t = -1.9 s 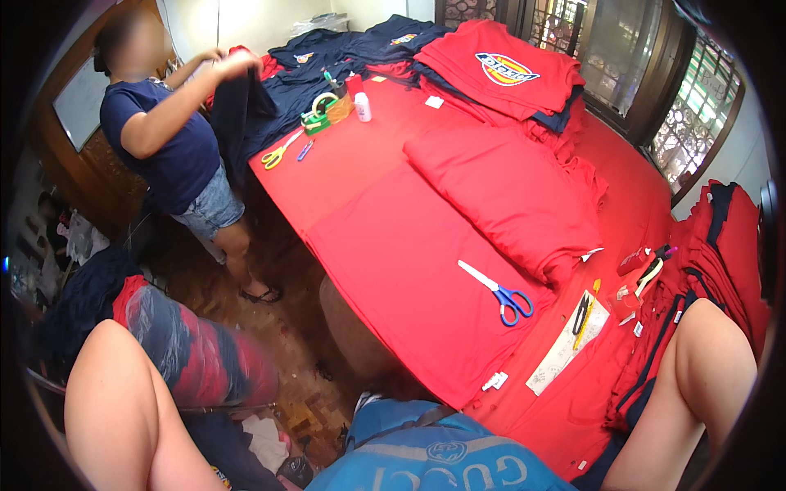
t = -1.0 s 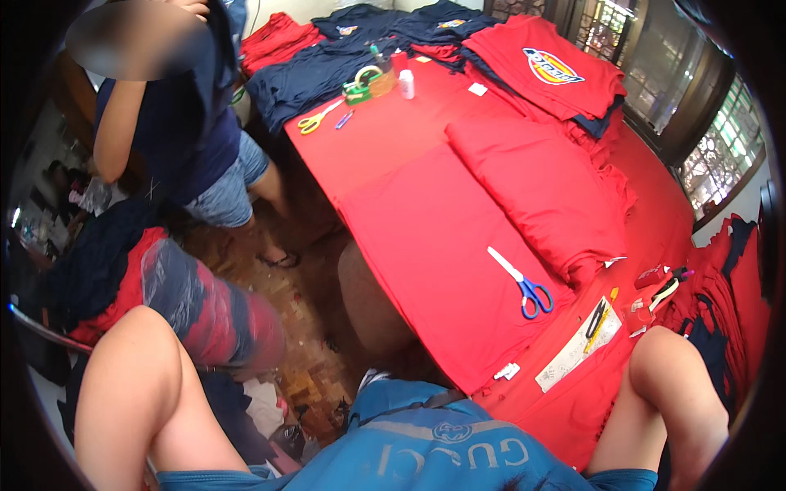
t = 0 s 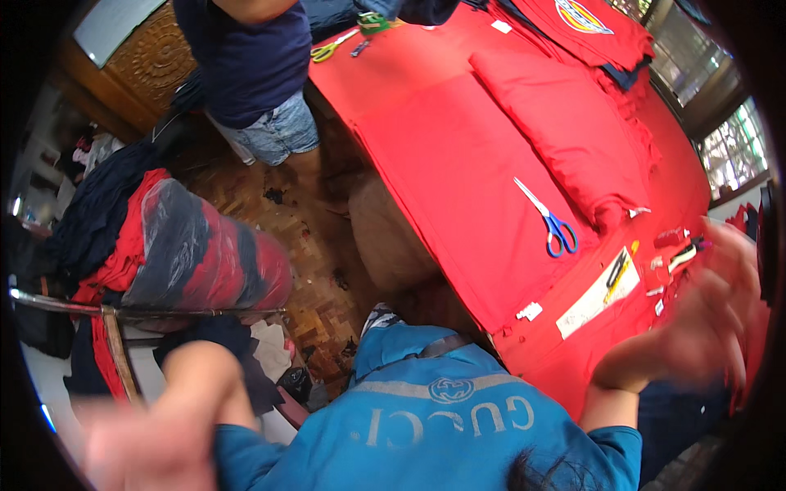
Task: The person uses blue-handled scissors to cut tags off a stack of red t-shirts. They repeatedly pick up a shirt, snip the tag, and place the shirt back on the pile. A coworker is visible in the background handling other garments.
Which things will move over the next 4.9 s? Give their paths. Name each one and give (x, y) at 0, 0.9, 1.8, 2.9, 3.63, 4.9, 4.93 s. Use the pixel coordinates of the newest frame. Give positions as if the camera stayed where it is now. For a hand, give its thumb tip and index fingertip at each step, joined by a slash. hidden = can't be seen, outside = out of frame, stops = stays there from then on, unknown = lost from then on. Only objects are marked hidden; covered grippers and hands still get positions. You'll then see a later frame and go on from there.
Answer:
blue-handled scissors: (549, 218) (564, 243) (493, 274) (493, 263) (495, 278) (460, 159) (462, 158)
red t-shirt: (461, 196) (484, 197) (483, 185) (486, 178) (475, 192) (494, 200) (495, 204)
right hand: (701, 262)/(696, 222) (555, 267)/(559, 239) (492, 308)/(508, 274) (496, 295)/(503, 262) (510, 307)/(507, 271) (474, 187)/(477, 151) (477, 186)/(481, 150)

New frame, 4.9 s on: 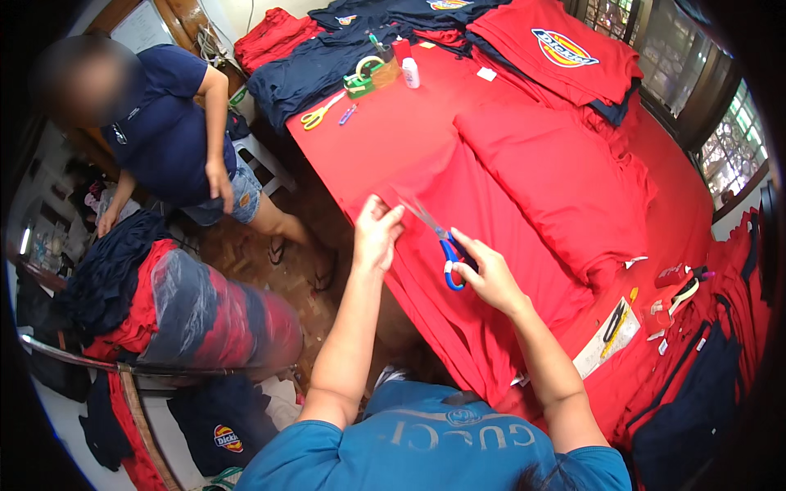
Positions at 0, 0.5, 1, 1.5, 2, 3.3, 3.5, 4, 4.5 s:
blue-handled scissors: (443, 238) (470, 369) (666, 283) (488, 350) (518, 281) (484, 372) (485, 374) (496, 352) (489, 369)
red t-shirt: (485, 270) (460, 254) (556, 196) stops
red t-shirt: hidden hidden (456, 274) (456, 274) (449, 276) (464, 259) (465, 259) (455, 266) (459, 269)
left hand: (399, 208)/(391, 194) (348, 182)/(340, 178) (425, 183)/(422, 177) (435, 342)/(425, 356) (455, 361)/(460, 357) (465, 333)/(466, 317) (466, 332)/(466, 315) (482, 355)/(492, 357) (361, 220)/(380, 218)
right hand: (459, 266)/(461, 228) (486, 391)/(481, 353) (653, 292)/(675, 269) (496, 365)/(500, 336) (519, 315)/(520, 284) (483, 401)/(499, 372) (485, 401)/(498, 372) (496, 383)/(511, 345) (504, 391)/(498, 359)

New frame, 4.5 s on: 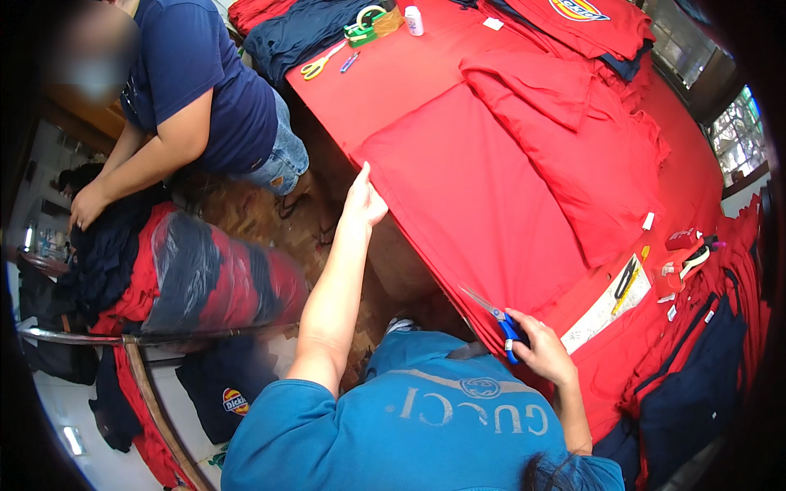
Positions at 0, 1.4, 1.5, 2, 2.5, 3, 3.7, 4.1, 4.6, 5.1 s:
blue-handled scissors: (501, 318) (429, 207) (431, 205) (433, 203) (432, 184) (431, 180) (427, 172) (425, 166) (428, 176) (430, 166)
red t-shirt: (469, 215) (470, 196) (473, 193) (473, 194) (486, 198) (487, 194) (486, 190) stops
left hand: (368, 162)/(388, 161) (402, 185)/(400, 168) (403, 185)/(401, 168) (400, 172)/(401, 155) (399, 151)/(401, 137) (391, 141)/(393, 130) (393, 141)/(388, 125) (398, 148)/(398, 127) (389, 142)/(392, 128) (397, 146)/(398, 135)
right hand: (516, 343)/(511, 308) (440, 235)/(447, 206) (441, 234)/(446, 205) (445, 230)/(447, 202) (443, 214)/(445, 188) (443, 209)/(448, 177) (438, 199)/(440, 171) (438, 194)/(438, 166) (438, 206)/(443, 169) (439, 198)/(445, 161)

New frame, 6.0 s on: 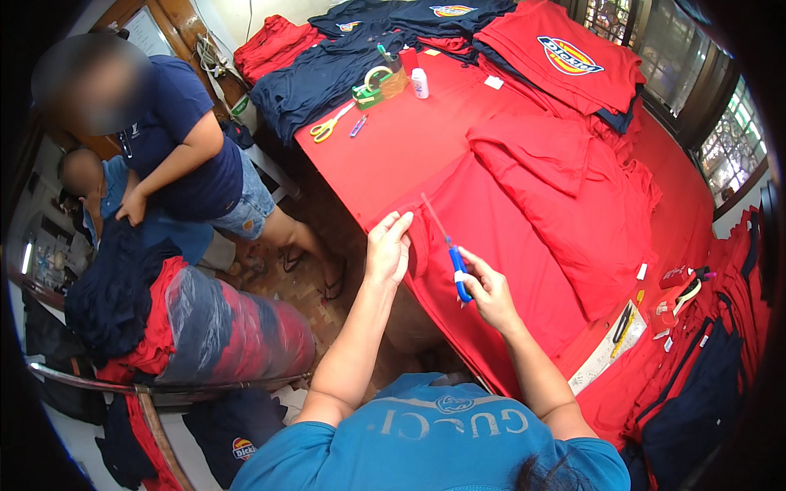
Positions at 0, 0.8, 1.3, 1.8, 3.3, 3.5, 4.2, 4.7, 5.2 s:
blue-handled scissors: (452, 248) (448, 256) (444, 261) (442, 262) (524, 354) (684, 255) (534, 377) (548, 383) (518, 396)
red t-shirt: (500, 255) (497, 259) (495, 261) (489, 264) (502, 288) (599, 255) (602, 321) stops
left hand: (407, 218)/(408, 211) (418, 227)/(420, 218) (419, 235)/(419, 217) (419, 241)/(418, 222) (377, 179)/(367, 180) (454, 79)/(442, 67) (473, 355)/(458, 361) (497, 385)/(501, 377) (496, 363)/(497, 347)
right hand: (461, 279)/(461, 251) (458, 283)/(459, 257) (453, 290)/(460, 257) (454, 285)/(457, 257) (536, 366)/(534, 334) (668, 270)/(681, 252) (529, 400)/(534, 375) (537, 402)/(548, 377) (513, 422)/(530, 392)

